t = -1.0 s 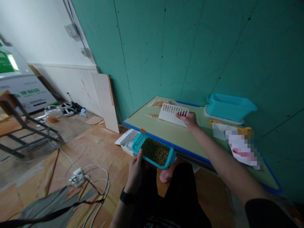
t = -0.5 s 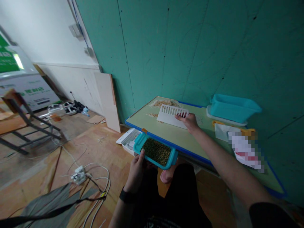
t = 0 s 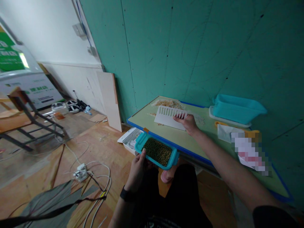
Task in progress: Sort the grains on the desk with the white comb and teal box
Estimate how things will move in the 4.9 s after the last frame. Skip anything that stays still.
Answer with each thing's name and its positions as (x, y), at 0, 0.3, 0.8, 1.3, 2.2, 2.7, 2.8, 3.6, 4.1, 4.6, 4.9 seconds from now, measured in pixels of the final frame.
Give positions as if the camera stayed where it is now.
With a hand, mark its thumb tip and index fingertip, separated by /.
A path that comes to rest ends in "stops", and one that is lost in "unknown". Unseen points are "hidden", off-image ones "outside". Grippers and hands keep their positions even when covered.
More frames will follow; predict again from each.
white slotted comb: (170, 118) (169, 118) (166, 121) (165, 127) (161, 121) (175, 116) (176, 116) (173, 113) (172, 115) stops
left hand: (146, 150)/(148, 158) (145, 150)/(149, 159) (145, 148)/(147, 157) (145, 142)/(146, 152) (146, 147)/(147, 158) (145, 147)/(146, 157) (145, 147)/(146, 157) (146, 147)/(146, 157) (146, 147)/(145, 156) (145, 147)/(146, 157) (144, 147)/(147, 157)
right hand: (172, 118)/(175, 117) (171, 118)/(174, 118) (168, 122)/(171, 121) (166, 129)/(168, 129) (163, 124)/(163, 125) (177, 117)/(179, 117) (178, 116)/(180, 116) (175, 112)/(177, 112) (173, 113)/(175, 113) stops

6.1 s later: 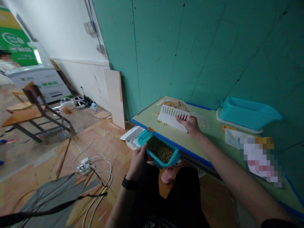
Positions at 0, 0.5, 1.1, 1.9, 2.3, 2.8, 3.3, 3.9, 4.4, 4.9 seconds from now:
white slotted comb: (173, 118) (177, 122) (167, 130) (168, 128) (176, 110) (174, 111) (173, 112) (172, 113) (169, 114) (166, 116)
right hand: (175, 118)/(177, 118) (179, 123)/(182, 122) (169, 131)/(170, 132) (171, 129)/(173, 129) (177, 111)/(180, 111) (176, 109)/(179, 109) (175, 110)/(178, 110) (173, 111)/(176, 111) (171, 113)/(173, 112) (168, 114)/(171, 114)

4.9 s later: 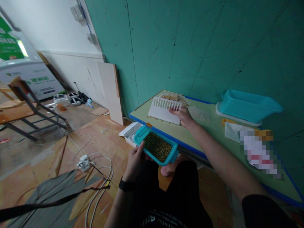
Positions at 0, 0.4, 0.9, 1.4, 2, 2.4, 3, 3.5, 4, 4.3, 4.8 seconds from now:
white slotted comb: (165, 110) (163, 113) (194, 117) (178, 137) (168, 131) (163, 115) (159, 118) (155, 122) (156, 121) (156, 123) (138, 115)
teal box with green beans: (156, 146) (156, 147) (156, 146) (160, 147) (152, 143) (145, 141) (144, 140) (143, 140) (143, 139) (142, 139) (148, 153)
left hand: (145, 142)/(146, 153) (145, 142)/(147, 153) (146, 143)/(148, 153) (150, 140)/(150, 151) (142, 138)/(142, 147) (135, 137)/(136, 145) (134, 134)/(134, 143) (134, 134)/(133, 143) (133, 133)/(133, 141) (133, 133)/(133, 142) (136, 144)/(135, 157)
right hand: (167, 109)/(170, 108) (166, 112)/(169, 111) (195, 118)/(196, 119) (184, 143)/(180, 140) (173, 137)/(169, 134) (166, 119)/(165, 118) (162, 120)/(161, 119) (159, 124)/(158, 123) (159, 123)/(159, 122) (160, 128)/(156, 124) (147, 124)/(140, 114)

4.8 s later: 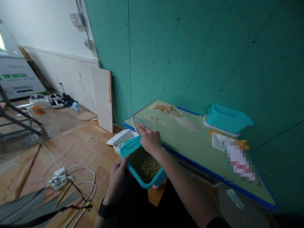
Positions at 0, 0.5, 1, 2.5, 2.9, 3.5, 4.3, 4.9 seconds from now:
white slotted comb: (134, 124) (157, 129) (168, 126) (177, 115) (181, 113) (165, 113) (163, 115) (162, 116)
teal box with green beans: (143, 163) (143, 163) (144, 163) (146, 163) (147, 161) (151, 156) (152, 158) (152, 159)
right hand: (143, 133)/(136, 123) (164, 139)/(158, 129) (169, 130)/(168, 131) (179, 121)/(180, 121) (181, 117)/(182, 118) (167, 112)/(169, 112) stops

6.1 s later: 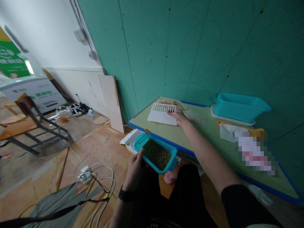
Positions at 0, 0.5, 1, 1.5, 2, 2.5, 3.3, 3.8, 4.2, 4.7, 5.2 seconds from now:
white slotted comb: (162, 114) (162, 115) (161, 116) (160, 116) (160, 117) (160, 118) (185, 126) (179, 129) (175, 125) (174, 126) (169, 129)
left hand: (145, 149)/(145, 159) (144, 149)/(145, 159) (143, 149)/(146, 159) (143, 149)/(146, 160) (143, 149)/(146, 159) (143, 149)/(146, 159) (145, 147)/(148, 157) (143, 145)/(146, 154) (141, 145)/(145, 154) (141, 146)/(144, 157) (140, 143)/(141, 153)
right hand: (165, 110)/(168, 111) (164, 111)/(167, 111) (163, 113)/(166, 112) (163, 115)/(165, 112) (163, 115)/(166, 113) (163, 116)/(165, 113) (188, 126)/(191, 125) (182, 131)/(184, 131) (178, 126)/(180, 126) (177, 128)/(179, 128) (172, 131)/(174, 131)

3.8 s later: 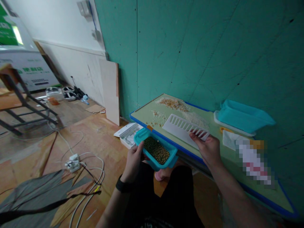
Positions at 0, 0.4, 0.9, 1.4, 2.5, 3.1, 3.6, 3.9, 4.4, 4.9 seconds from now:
white slotted comb: (185, 130) (181, 126) (181, 127) (175, 129) (159, 119) (157, 123) (164, 117) (161, 118) (157, 120) (159, 121)
teal box with green beans: (156, 150) (155, 150) (154, 150) (153, 149) (147, 145) stops
left hand: (145, 142)/(146, 151) (143, 142)/(145, 151) (143, 143)/(144, 154) (142, 139)/(141, 149) (137, 134)/(135, 144) stops
right hand: (189, 132)/(190, 133) (185, 127)/(186, 127) (184, 129)/(185, 129) (179, 131)/(180, 131) (161, 121)/(162, 122) (160, 124)/(161, 125) (166, 119)/(168, 119) (163, 120)/(165, 121) (161, 123)/(162, 123) (162, 123)/(163, 124)

